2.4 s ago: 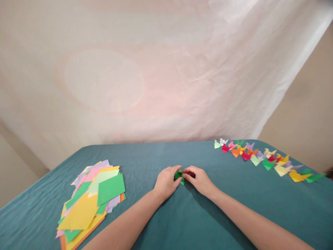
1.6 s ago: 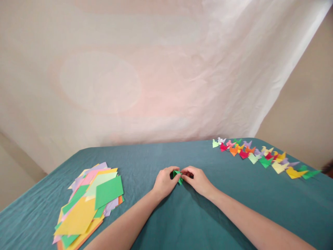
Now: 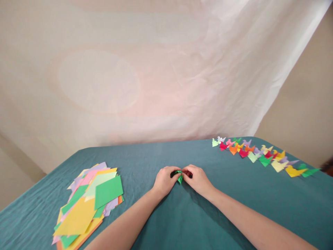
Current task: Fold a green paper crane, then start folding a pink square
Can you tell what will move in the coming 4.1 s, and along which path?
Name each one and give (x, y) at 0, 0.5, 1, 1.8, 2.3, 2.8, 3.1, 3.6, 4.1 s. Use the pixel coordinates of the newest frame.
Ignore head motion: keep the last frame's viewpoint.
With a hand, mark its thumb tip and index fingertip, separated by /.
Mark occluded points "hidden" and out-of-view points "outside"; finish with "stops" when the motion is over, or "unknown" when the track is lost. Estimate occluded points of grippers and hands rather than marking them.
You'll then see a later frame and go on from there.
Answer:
right hand: (184, 174)/(181, 174) (185, 174)/(181, 175) (185, 174)/(181, 175) (185, 175)/(181, 176) (186, 175)/(182, 176) (188, 174)/(186, 175) (186, 176)/(183, 176) (191, 176)/(186, 178) (189, 180)/(184, 179)

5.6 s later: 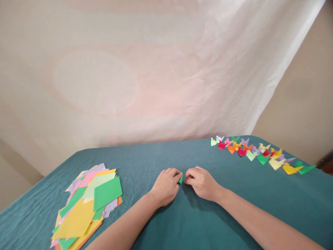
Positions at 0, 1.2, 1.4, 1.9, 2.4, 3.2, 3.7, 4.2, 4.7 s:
left hand: (177, 184)/(184, 177) (176, 184)/(184, 178) (176, 183)/(183, 179) (175, 184)/(184, 178) (176, 184)/(183, 180) (171, 186)/(185, 183) (176, 182)/(179, 176) (174, 181)/(179, 174) (172, 179)/(179, 173)
right hand: (188, 180)/(185, 184) (185, 179)/(182, 181) (184, 182)/(183, 185) (187, 181)/(181, 185) (187, 178)/(183, 180) (187, 179)/(180, 178) (184, 180)/(179, 177) (181, 176)/(178, 176) (180, 174)/(178, 175)

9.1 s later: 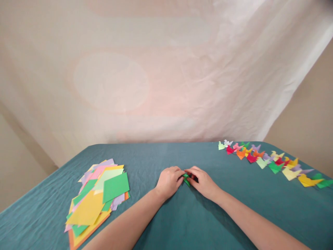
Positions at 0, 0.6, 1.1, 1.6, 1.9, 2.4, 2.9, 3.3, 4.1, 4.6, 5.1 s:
left hand: (183, 178)/(187, 175) (185, 177)/(186, 176) (185, 177)/(184, 177) (186, 177)/(189, 175) (186, 176)/(188, 176) (185, 176)/(187, 176) (184, 176)/(186, 177) (183, 176)/(184, 177) (182, 177)/(183, 178) (183, 179)/(180, 180) (182, 178)/(178, 180)

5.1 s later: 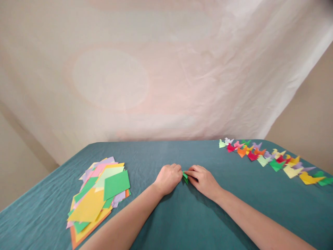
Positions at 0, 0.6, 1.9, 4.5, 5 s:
left hand: (182, 176)/(179, 178) (180, 176)/(185, 176) (179, 177)/(184, 177) (185, 191)/(189, 177) (183, 187)/(187, 177)
right hand: (189, 176)/(183, 173) (192, 176)/(183, 175) (196, 183)/(183, 182) unknown

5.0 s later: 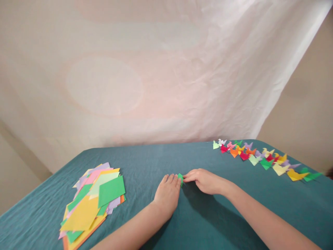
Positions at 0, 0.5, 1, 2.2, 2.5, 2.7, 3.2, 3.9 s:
left hand: (178, 190)/(182, 180) (176, 192)/(182, 181) (174, 188)/(181, 180) (174, 189)/(181, 181) (177, 192)/(184, 185) (177, 195)/(185, 189) (171, 194)/(183, 186) (169, 194)/(182, 185)
right hand: (197, 182)/(181, 183) (192, 181)/(180, 180) (193, 181)/(182, 182) (188, 181)/(179, 180) (190, 182)/(180, 180) (192, 181)/(180, 180) stops

